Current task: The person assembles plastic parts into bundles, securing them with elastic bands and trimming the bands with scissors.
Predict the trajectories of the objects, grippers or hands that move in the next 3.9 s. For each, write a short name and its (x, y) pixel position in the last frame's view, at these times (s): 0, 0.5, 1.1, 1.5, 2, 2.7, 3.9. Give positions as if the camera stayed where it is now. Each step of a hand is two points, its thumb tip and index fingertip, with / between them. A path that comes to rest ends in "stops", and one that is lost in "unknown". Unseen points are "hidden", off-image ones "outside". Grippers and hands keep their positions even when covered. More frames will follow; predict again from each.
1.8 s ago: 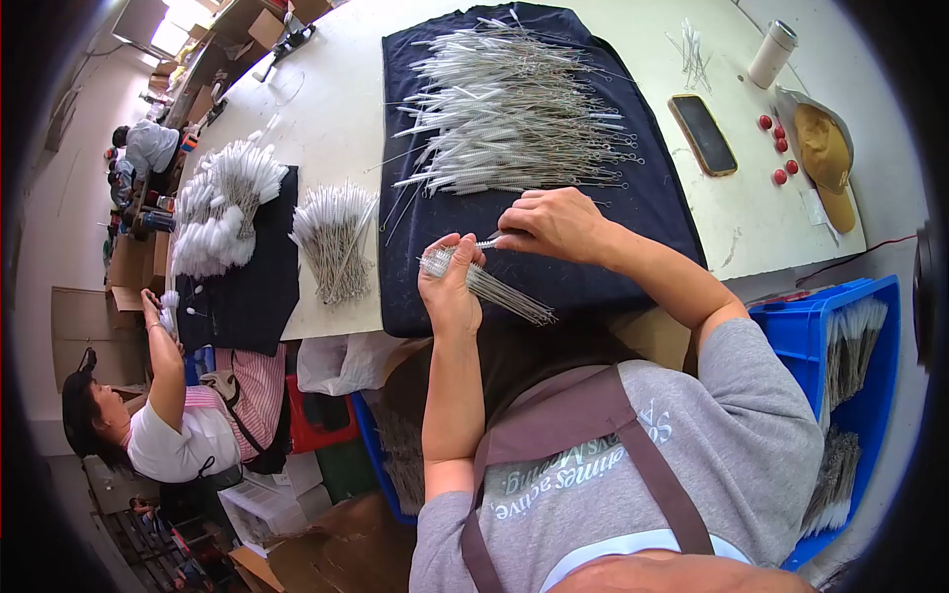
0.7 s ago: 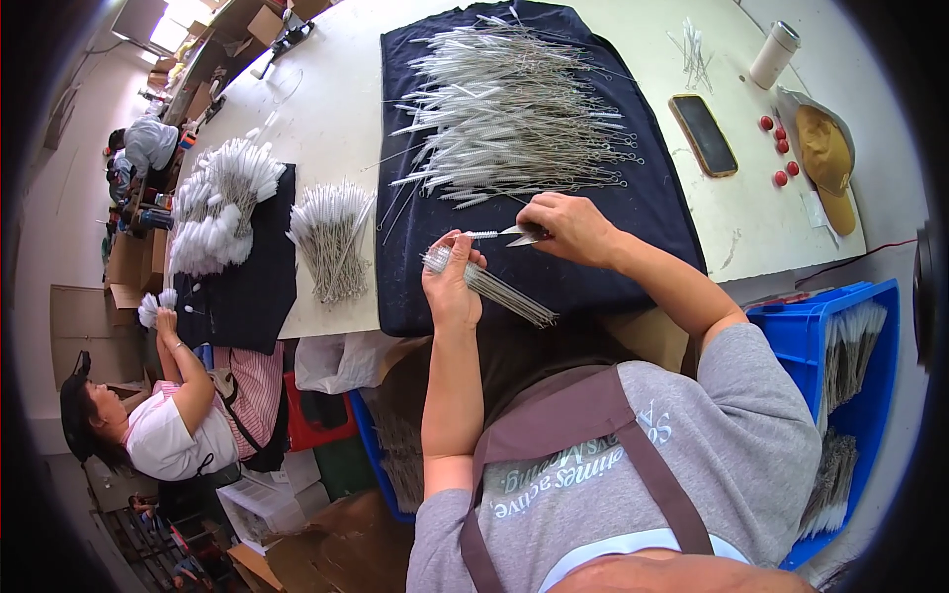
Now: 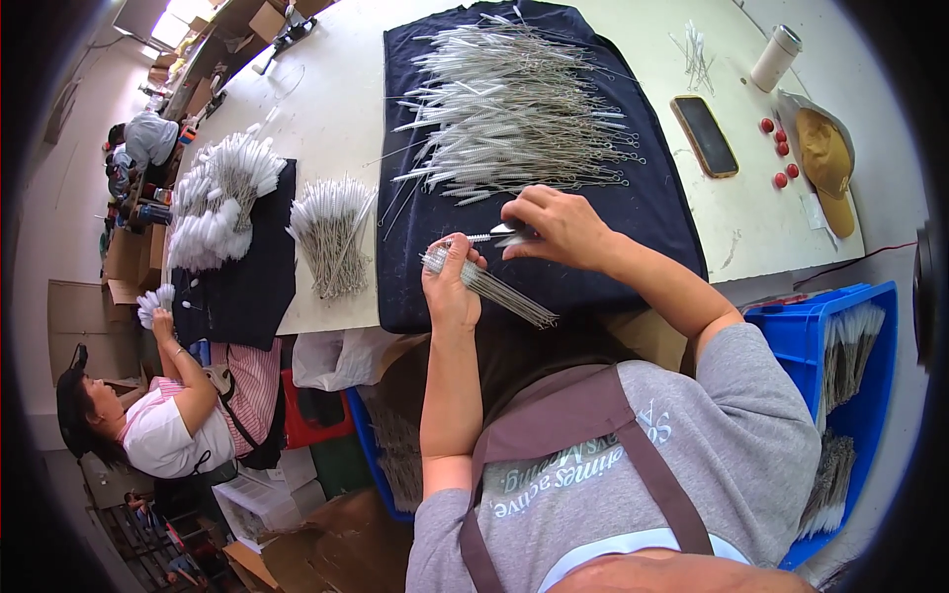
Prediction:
bundle of white wire brushes: (488, 286) (492, 288) (494, 287) (486, 279) (471, 277) (464, 286) (471, 289)
small thread snips: (513, 234) (489, 238) (538, 212) (544, 216) (521, 216) (499, 243) (494, 238)
single white wire brush: (501, 236) (481, 241) hidden hidden hidden hidden hidden
single white wire brush: hidden hidden (510, 206) (497, 233) (494, 231) (479, 248) (479, 244)
left hand: (458, 238)/(458, 237) (463, 237)/(462, 241) (455, 238)/(455, 242) (442, 232)/(443, 233) (430, 233)/(428, 229) (431, 251)/(423, 240) (431, 248)/(429, 248)
right hand: (511, 258)/(513, 213) (494, 247)/(501, 230) (546, 209)/(547, 201) (546, 219)/(538, 205) (516, 230)/(519, 197) (481, 255)/(487, 241) (485, 251)/(488, 231)

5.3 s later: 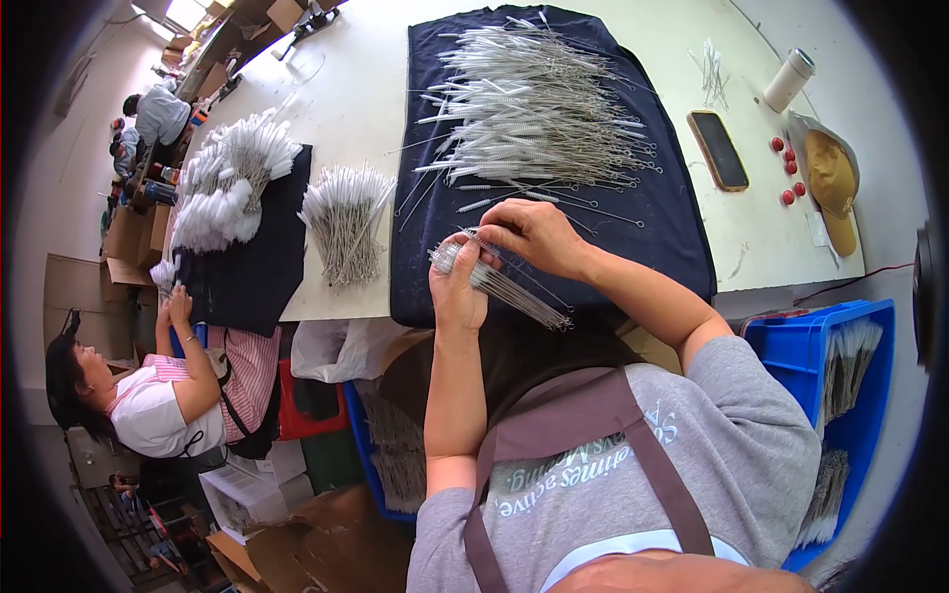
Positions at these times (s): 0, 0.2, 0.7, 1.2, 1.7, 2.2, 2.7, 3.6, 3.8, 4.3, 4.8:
bundle of white wire brushes: (496, 286) (497, 287) (489, 280) (489, 287) (510, 286) (502, 285) (484, 282) (471, 285) (474, 284) (491, 283) (489, 280)
small thread snips: hidden hidden (525, 243) (542, 198) (572, 218) (573, 211) (532, 210) (525, 210) (524, 209) (500, 230) (511, 226)
single white wire brush: hidden hidden hidden hidden hidden (524, 229) (507, 242) (493, 243) (494, 242) (493, 234) (500, 233)
single white wire brush: hidden hidden hidden hidden hidden (490, 201) (485, 222) stops
right hand: (487, 235)/(489, 225) (488, 236)/(490, 226) (511, 255)/(514, 252) (554, 195)/(558, 191) (578, 224)/(584, 215) (568, 232)/(574, 236) (523, 238)/(527, 232) (495, 249)/(502, 240) (496, 246)/(506, 238) (502, 242)/(519, 225) (510, 235)/(527, 225)

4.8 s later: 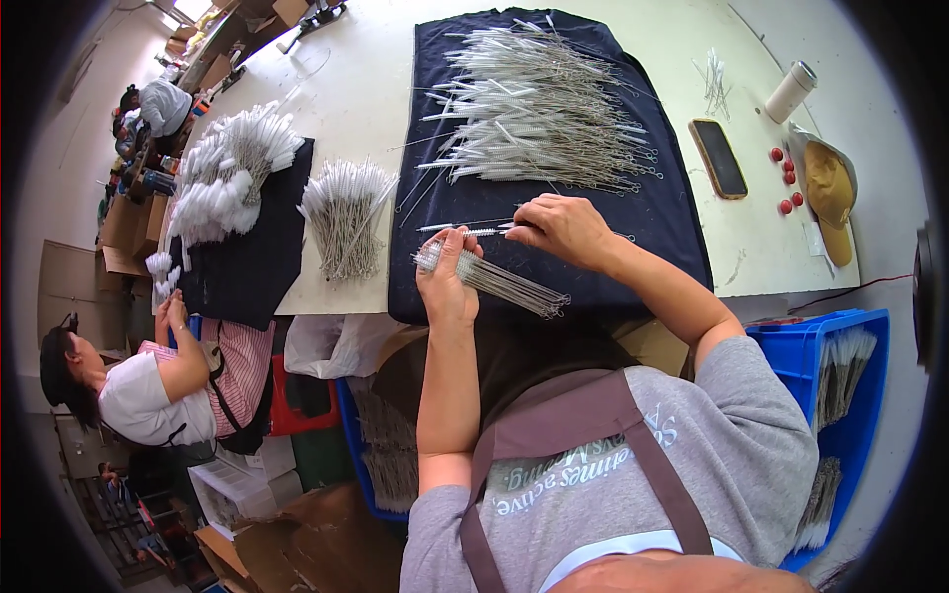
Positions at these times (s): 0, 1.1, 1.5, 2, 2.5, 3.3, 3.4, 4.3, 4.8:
bundle of white wire brushes: (489, 279) (465, 287) (465, 282) (479, 286) (479, 286) (483, 288) (482, 288) (468, 272) (478, 280)
small thread snips: (513, 225) (512, 225) (530, 229) (533, 221) (537, 210) (531, 203) (531, 203) (549, 234) (512, 229)
single white wire brush: (489, 221) (485, 230) (497, 226) (505, 234) (527, 246) (533, 242) (528, 243) (506, 221) (509, 230)
left hand: (454, 232)/(451, 230) (422, 238)/(421, 242) (433, 228)/(427, 230) (451, 232)/(449, 232) (458, 245)/(449, 237) (452, 237)/(447, 233) (447, 236)/(445, 234) (436, 218)/(433, 219) (452, 229)/(450, 231)
right hand: (512, 233)/(528, 224) (519, 229)/(516, 217) (526, 239)/(531, 222) (503, 237)/(513, 230) (514, 234)/(534, 266) (521, 208)/(532, 236) (534, 203)/(545, 213) (551, 245)/(555, 217) (518, 240)/(524, 220)

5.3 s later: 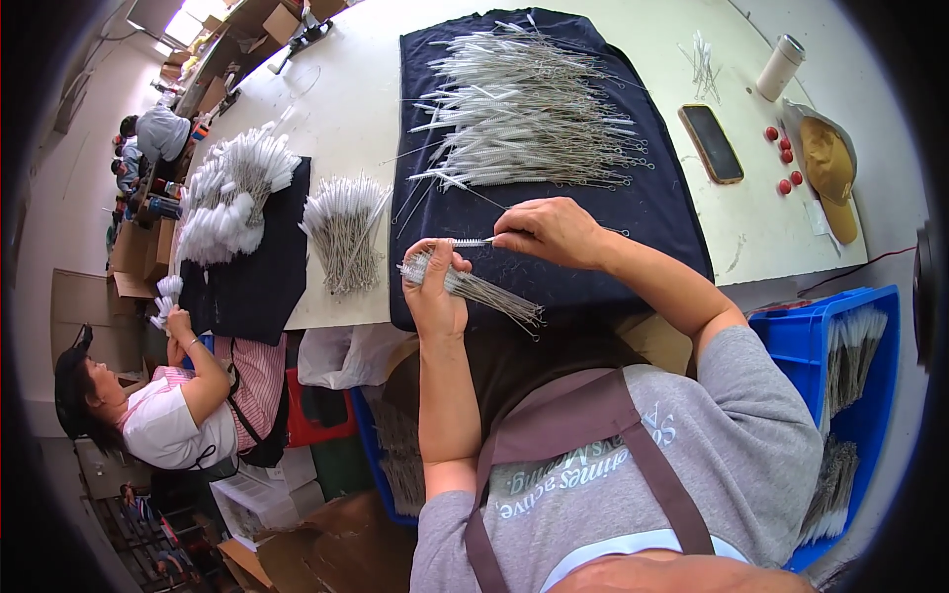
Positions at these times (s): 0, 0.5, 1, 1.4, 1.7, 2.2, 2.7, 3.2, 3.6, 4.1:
small thread snips: (497, 237) (493, 232) (498, 237) (499, 204) (507, 233) (498, 233) (488, 234) (490, 235) (551, 223) (523, 231)
single white wire brush: (485, 199) (485, 199) (485, 199) (481, 196) (481, 229) (488, 239) (483, 238) (486, 236) hidden hidden
single white wire brush: hidden hidden hidden hidden hidden (599, 229) (599, 229) (599, 229) (553, 224) (509, 244)
left hand: (441, 243)/(440, 244) (443, 244)/(439, 247) (448, 245)/(444, 248) (435, 255)/(432, 257) (417, 232)/(415, 232) (431, 242)/(427, 241) (433, 242)/(432, 243) (438, 244)/(438, 244) (444, 248)/(442, 250) (459, 234)/(454, 234)
right hand: (501, 244)/(505, 232) (502, 242)/(509, 224) (504, 244)/(513, 230) (502, 211)/(508, 198) (516, 235)/(511, 224) (490, 246)/(495, 237) (492, 247)/(503, 226) (496, 241)/(509, 226) (557, 228)/(560, 214) (522, 250)/(528, 224)

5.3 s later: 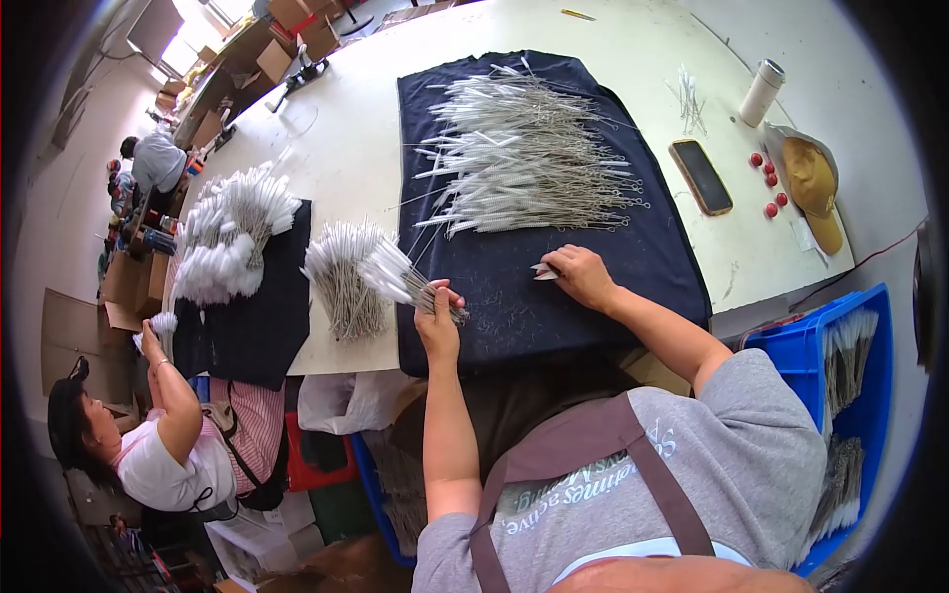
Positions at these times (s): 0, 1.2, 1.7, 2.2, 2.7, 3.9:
bundle of white wire brushes: (411, 286) (428, 305) (418, 316) (422, 300) (426, 297) (453, 297)
small thread snips: (546, 271) (475, 276) (607, 278) (469, 239) (468, 245) (495, 277)
left hand: (445, 285)/(449, 281) (463, 312)/(467, 308) (452, 327)/(453, 324) (443, 318)/(443, 318) (448, 317)/(446, 316) (485, 312)/(489, 308)
right hand: (547, 270)/(549, 259) (457, 298)/(457, 300) (603, 275)/(603, 264) (478, 251)/(485, 226) (472, 256)/(481, 236) (476, 294)/(476, 290)

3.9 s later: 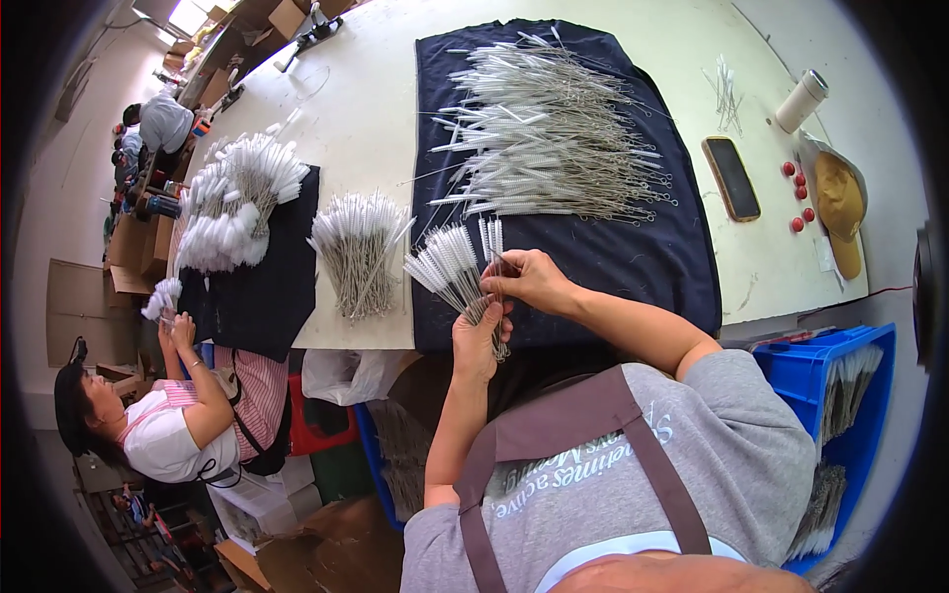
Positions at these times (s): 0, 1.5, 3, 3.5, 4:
bundle of white wire brushes: (464, 285) (468, 287) (450, 301) stops
small thread snips: (509, 267) (507, 276) (479, 239) stops
left hand: (496, 302)/(500, 297) (491, 305)/(499, 302) (462, 326)/(463, 322) stops
right hand: (488, 285)/(488, 278) (485, 292)/(488, 292) (491, 241)/(496, 222) stops

